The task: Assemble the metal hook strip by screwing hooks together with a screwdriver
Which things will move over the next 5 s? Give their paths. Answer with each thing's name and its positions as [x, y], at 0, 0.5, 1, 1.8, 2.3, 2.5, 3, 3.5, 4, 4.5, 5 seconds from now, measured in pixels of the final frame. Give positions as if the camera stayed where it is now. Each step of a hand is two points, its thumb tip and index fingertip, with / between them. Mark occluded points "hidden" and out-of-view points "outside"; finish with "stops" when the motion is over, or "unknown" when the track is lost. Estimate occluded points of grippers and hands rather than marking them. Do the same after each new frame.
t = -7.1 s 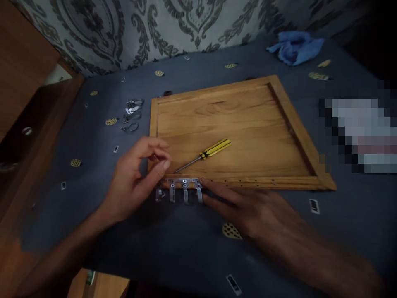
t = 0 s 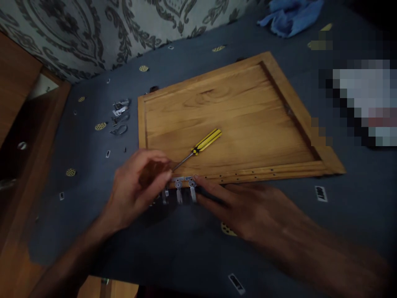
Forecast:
left hand: [169, 171]/[168, 160] [189, 198]/[196, 167] [187, 197]/[190, 163] [197, 206]/[191, 173] [119, 145]/[124, 142] [119, 144]/[119, 144] [123, 153]/[128, 153] [121, 149]/[128, 149] [188, 176]/[191, 182] [189, 175]/[193, 180] [189, 174]/[188, 180]

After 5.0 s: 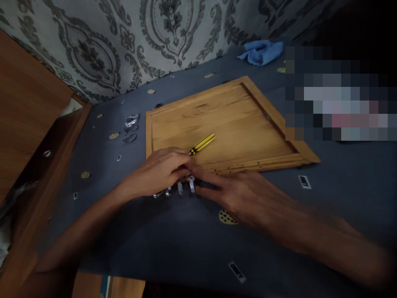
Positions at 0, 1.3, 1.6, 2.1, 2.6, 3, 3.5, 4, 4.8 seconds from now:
left hand: [189, 170]/[188, 175] [189, 179]/[189, 165] [198, 198]/[193, 160] [194, 193]/[187, 156] stops
right hand: [226, 192]/[197, 191] [221, 191]/[190, 191] [219, 191]/[192, 192] [218, 190]/[193, 194] [195, 175]/[181, 175] [191, 175]/[179, 173] [191, 175]/[182, 174] [209, 148]/[199, 144] [199, 131]/[204, 139]

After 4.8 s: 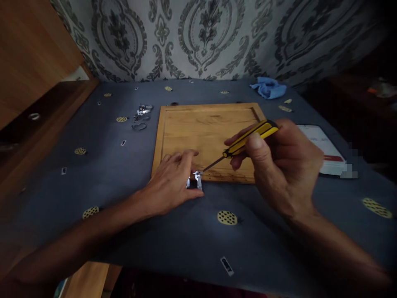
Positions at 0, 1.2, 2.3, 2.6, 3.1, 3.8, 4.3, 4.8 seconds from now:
yellow and black screwdriver: [239, 147] [223, 151] [221, 151] [218, 152] [232, 149] [219, 152] [219, 150] [235, 154]
right hand: [243, 133]/[242, 142] [206, 154]/[217, 148] [210, 155]/[214, 145] [206, 152]/[232, 148] [213, 150]/[244, 149] [212, 156]/[216, 145] [209, 152]/[215, 147] [216, 151]/[249, 151]

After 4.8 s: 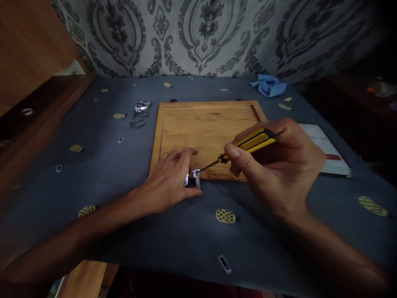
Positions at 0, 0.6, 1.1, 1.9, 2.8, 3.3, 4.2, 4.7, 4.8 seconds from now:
yellow and black screwdriver: [236, 151] [225, 158] [221, 153] [220, 151] [227, 153] [221, 152] [239, 143] [227, 151] [226, 152]
right hand: [216, 148]/[250, 148] [206, 169]/[226, 156] [203, 157]/[227, 148] [205, 153]/[234, 147] [210, 160]/[233, 153] [212, 162]/[214, 157] [217, 144]/[251, 146] [211, 162]/[237, 154] [209, 163]/[235, 154]

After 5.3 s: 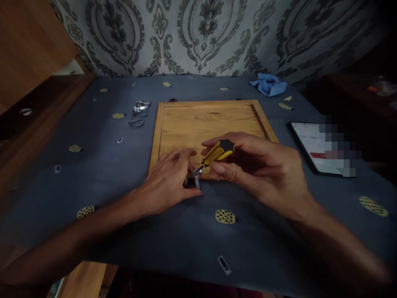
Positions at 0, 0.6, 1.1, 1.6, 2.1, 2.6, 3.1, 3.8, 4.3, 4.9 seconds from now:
yellow and black screwdriver: [212, 157] [216, 150] [230, 150] [225, 153] [217, 155] [216, 149] [231, 151] [220, 154] [231, 153] [225, 153]
right hand: [204, 168]/[207, 154] [199, 157]/[214, 152] [212, 151]/[236, 151] [205, 161]/[228, 157] [206, 162]/[210, 150] [206, 157]/[209, 143] [207, 155]/[244, 149] [204, 163]/[219, 155] [210, 155]/[233, 158] [207, 159]/[227, 159]

